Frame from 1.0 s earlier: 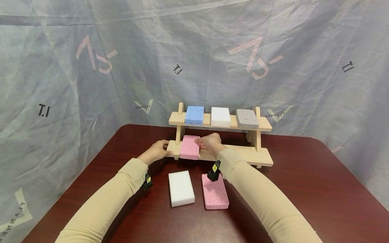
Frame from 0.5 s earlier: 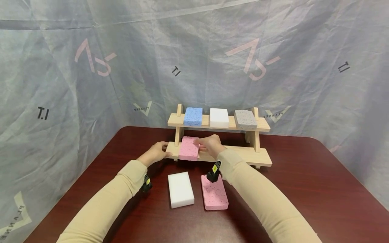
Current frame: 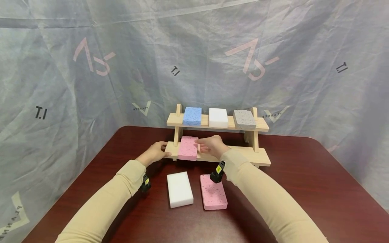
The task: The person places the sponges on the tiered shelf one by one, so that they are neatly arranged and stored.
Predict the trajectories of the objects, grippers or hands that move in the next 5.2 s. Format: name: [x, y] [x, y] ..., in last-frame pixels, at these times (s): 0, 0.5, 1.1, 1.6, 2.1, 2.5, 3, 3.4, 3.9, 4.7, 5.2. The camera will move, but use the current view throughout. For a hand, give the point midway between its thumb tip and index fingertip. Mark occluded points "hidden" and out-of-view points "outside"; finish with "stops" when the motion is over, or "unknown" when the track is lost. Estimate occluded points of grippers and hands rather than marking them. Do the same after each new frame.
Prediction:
pink sponge: [213, 192] [213, 192] [213, 192] [213, 192] [213, 192] [213, 192] [213, 192] [213, 191] [214, 190] [215, 183] [215, 178]
right hand: [207, 141] [212, 142] [218, 148] [222, 156] [224, 164] [225, 173] [225, 180] [225, 181] [225, 179] [227, 173] [227, 168]

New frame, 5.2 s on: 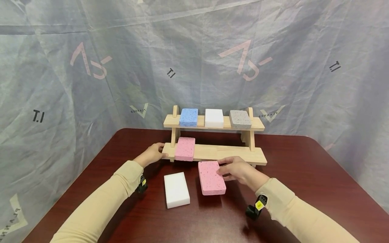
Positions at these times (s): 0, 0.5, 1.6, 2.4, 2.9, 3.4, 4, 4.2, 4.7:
pink sponge: [211, 178] [212, 169] [213, 154] [213, 150] stops
right hand: [223, 168] [225, 159] [227, 148] [227, 144] [226, 145] [226, 145] [225, 145] [225, 145] [228, 143]

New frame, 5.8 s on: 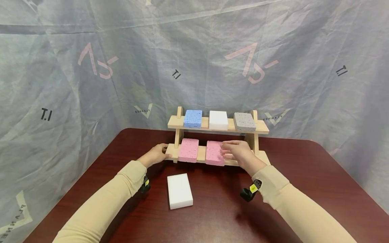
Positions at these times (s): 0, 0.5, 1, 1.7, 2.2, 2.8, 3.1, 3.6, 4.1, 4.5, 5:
white sponge: [180, 191] [180, 191] [180, 191] [180, 191] [180, 191] [180, 191] [179, 191] [180, 190] [179, 187] [180, 183] [183, 176]
right hand: [229, 143] [224, 146] [215, 153] [200, 171] [193, 179] [192, 184] [192, 185] [191, 183] [192, 179] [193, 177] [197, 170]

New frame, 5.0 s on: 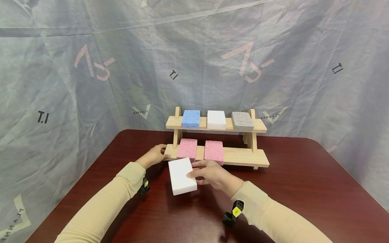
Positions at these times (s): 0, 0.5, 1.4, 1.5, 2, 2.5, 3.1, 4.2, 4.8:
white sponge: [182, 176] [189, 169] [205, 159] [207, 158] [216, 156] [226, 154] [236, 153] [243, 153] [243, 154]
right hand: [196, 170] [203, 162] [219, 154] [221, 153] [229, 151] [239, 150] [249, 150] [256, 151] [256, 152]

